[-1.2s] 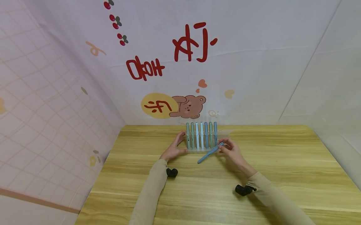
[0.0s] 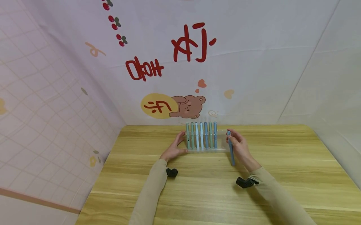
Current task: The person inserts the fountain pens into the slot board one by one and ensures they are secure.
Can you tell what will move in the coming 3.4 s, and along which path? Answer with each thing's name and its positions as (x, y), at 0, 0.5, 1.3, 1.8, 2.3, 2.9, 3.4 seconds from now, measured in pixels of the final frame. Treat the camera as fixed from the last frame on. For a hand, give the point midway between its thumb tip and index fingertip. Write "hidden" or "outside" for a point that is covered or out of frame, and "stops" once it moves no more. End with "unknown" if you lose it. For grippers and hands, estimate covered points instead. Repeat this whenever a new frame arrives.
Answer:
blue fountain pen: (231, 148) (230, 140) (224, 133) (221, 135) stops
right hand: (229, 133) (229, 126) (225, 120) (222, 123) stops

